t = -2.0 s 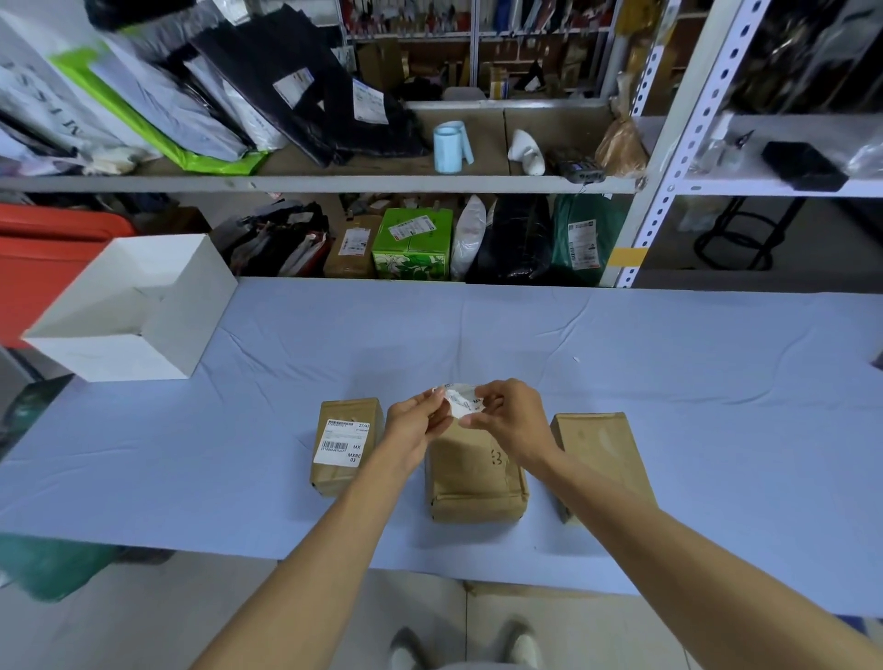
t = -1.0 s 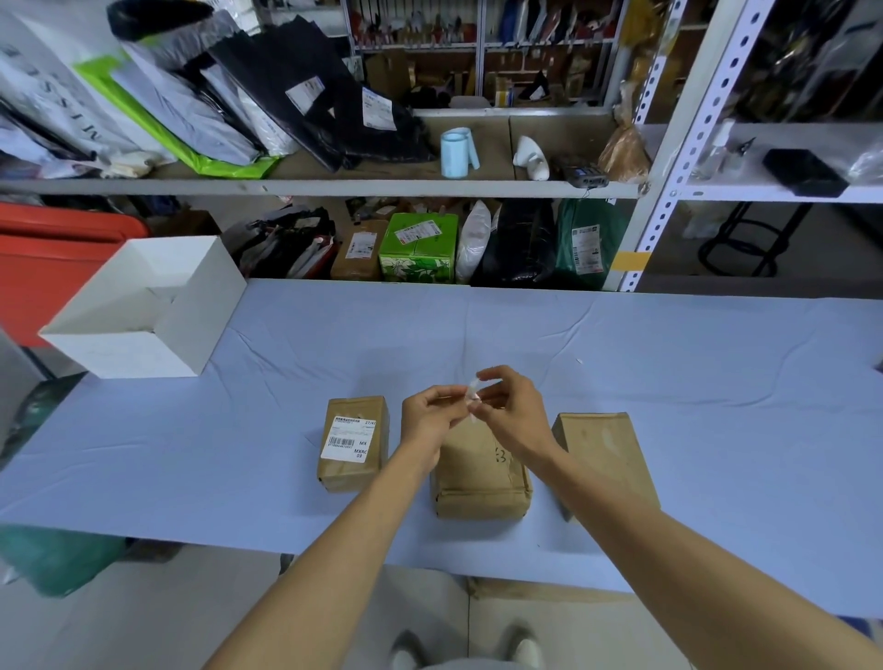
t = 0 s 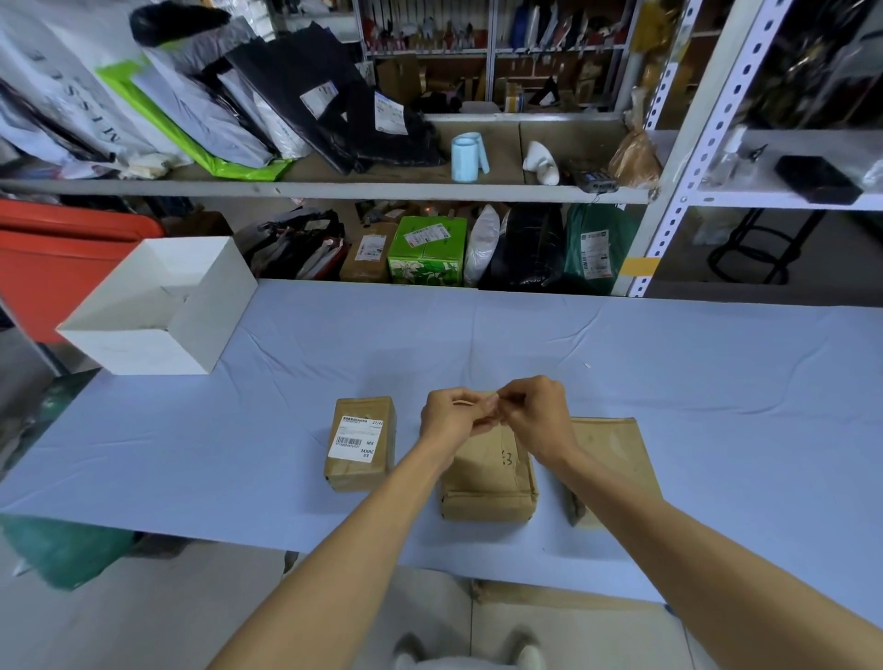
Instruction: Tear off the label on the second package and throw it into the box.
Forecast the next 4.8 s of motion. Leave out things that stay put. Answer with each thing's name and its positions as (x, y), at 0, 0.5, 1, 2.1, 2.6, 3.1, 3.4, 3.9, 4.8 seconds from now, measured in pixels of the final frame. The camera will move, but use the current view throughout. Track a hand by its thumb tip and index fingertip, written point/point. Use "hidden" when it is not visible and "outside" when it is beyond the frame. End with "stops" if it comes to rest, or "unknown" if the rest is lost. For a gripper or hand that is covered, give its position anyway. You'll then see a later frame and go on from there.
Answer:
crumpled white label: (497, 402) (478, 408) (482, 399) (439, 407) (366, 394) (265, 391) (225, 356) (177, 289) (186, 297)
left hand: (498, 401)/(494, 403) (487, 408)/(479, 403) (477, 396)/(479, 394) (423, 396)/(425, 399) (335, 396)/(330, 397) (206, 385)/(203, 387) (154, 345)/(158, 342) (80, 300)/(88, 292) (155, 283)/(157, 282)
right hand: (506, 402)/(492, 404) (474, 405)/(478, 399) (482, 399)/(483, 402) (428, 397)/(433, 408) (342, 393)/(337, 387) (203, 382)/(211, 377) (174, 349)/(167, 338) (111, 267)/(97, 258) (184, 285)/(187, 270)

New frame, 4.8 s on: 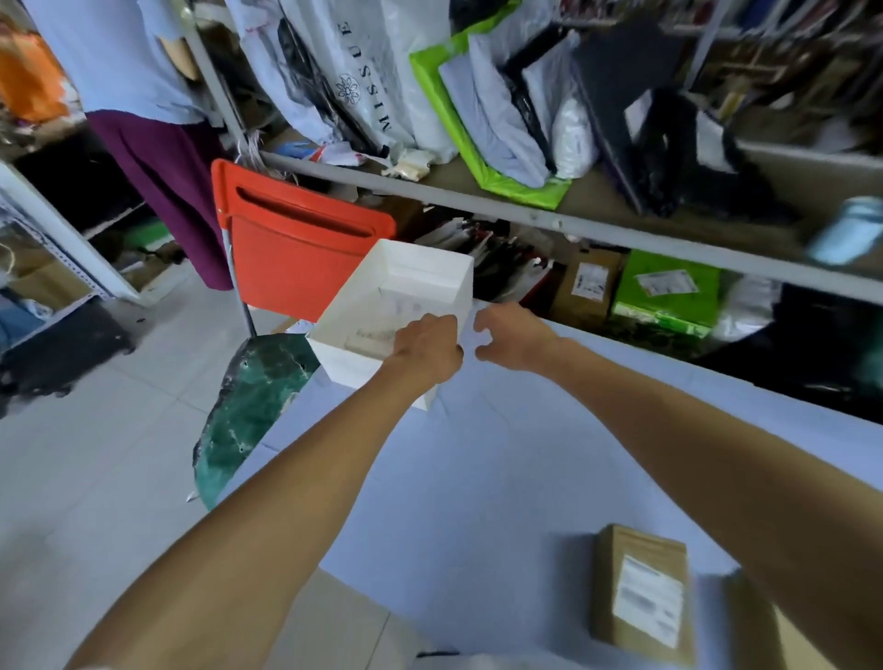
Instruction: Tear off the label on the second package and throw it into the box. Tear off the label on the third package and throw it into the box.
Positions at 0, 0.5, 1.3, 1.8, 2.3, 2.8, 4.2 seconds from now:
left hand: (452, 340)/(445, 332) (643, 459)/(627, 444) (622, 570)/(624, 557) (641, 652)/(625, 555) (638, 653)/(628, 562) (635, 651)/(626, 562) (629, 559)/(624, 549)
right hand: (479, 347)/(475, 322) (679, 471)/(674, 438) (687, 589)/(694, 550) (667, 667)/(698, 555) (658, 668)/(686, 560) (660, 664)/(676, 566) (658, 667)/(679, 564)

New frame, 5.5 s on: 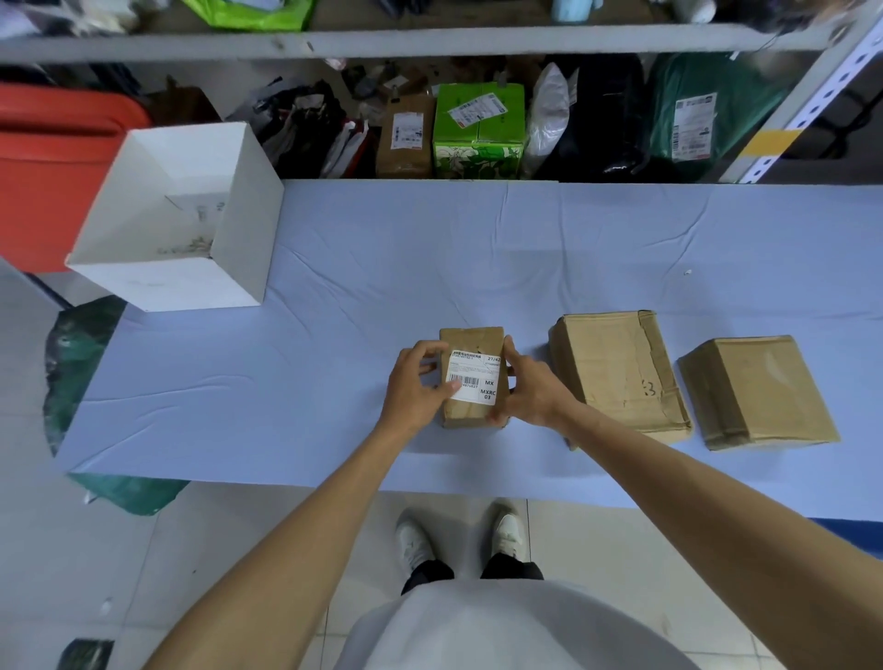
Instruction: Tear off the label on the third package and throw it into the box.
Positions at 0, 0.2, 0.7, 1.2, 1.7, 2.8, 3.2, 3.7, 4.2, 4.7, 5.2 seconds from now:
left hand: (458, 384)/(447, 349) (461, 402)/(449, 357) (455, 359)/(451, 355) (454, 355)/(454, 358) (456, 357)/(453, 359) (457, 363)/(454, 367) (457, 365)/(454, 368) (460, 364)/(455, 367) (461, 366)/(457, 371) (448, 361)/(451, 368) (452, 361)/(454, 368)

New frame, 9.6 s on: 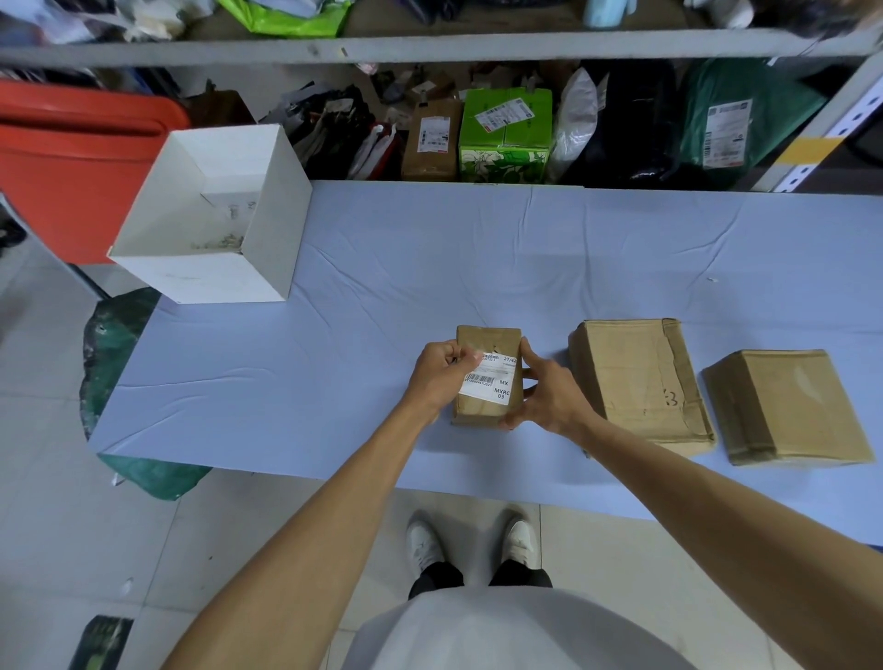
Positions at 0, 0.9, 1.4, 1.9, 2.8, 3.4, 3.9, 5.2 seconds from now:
small cardboard package: (488, 376) (489, 379) (489, 381) (491, 380) (491, 382) (488, 382) (474, 389) (470, 390)
white barcode shipping label: (490, 378) (489, 381) (491, 384) (492, 383) (492, 381) (487, 373) (442, 359) (436, 333)
left hand: (477, 354)/(478, 359) (475, 358)/(478, 365) (476, 359)/(482, 364) (477, 358)/(483, 365) (477, 353)/(485, 361) (479, 360)/(466, 354) (422, 351)/(399, 339) (468, 394)/(474, 367)
right hand: (502, 429)/(518, 339) (505, 432)/(517, 343) (505, 435)/(521, 343) (506, 435)/(520, 343) (506, 434)/(520, 344) (502, 434)/(520, 342) (493, 440)/(497, 351) (483, 434)/(493, 351)

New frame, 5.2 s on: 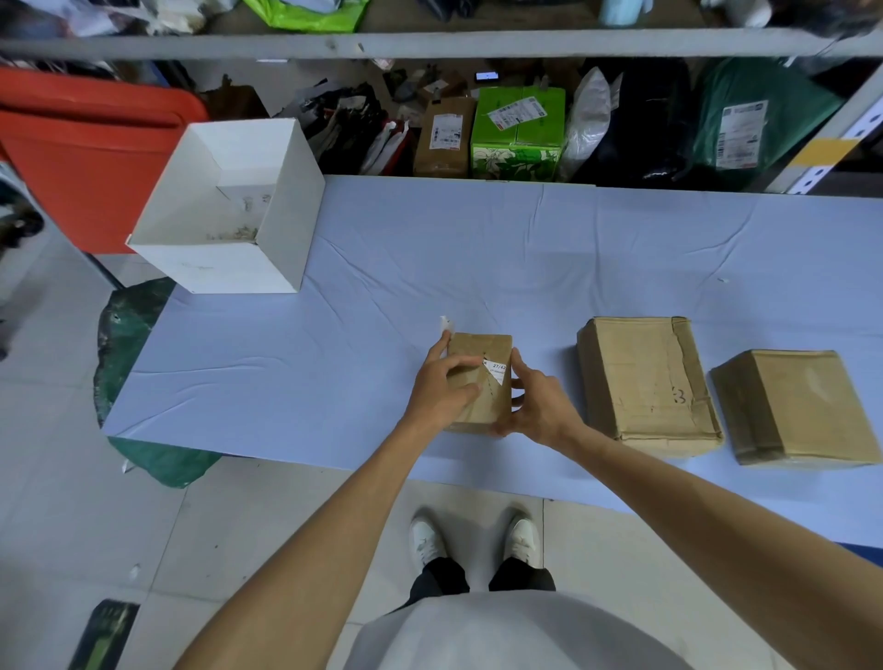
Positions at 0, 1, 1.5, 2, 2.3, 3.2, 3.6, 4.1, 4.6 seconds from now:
left hand: (476, 387)/(483, 360) (482, 373)/(483, 356) (485, 372)/(486, 362) (489, 364)/(485, 360) (488, 360)/(484, 361) (484, 352)/(482, 360) stops

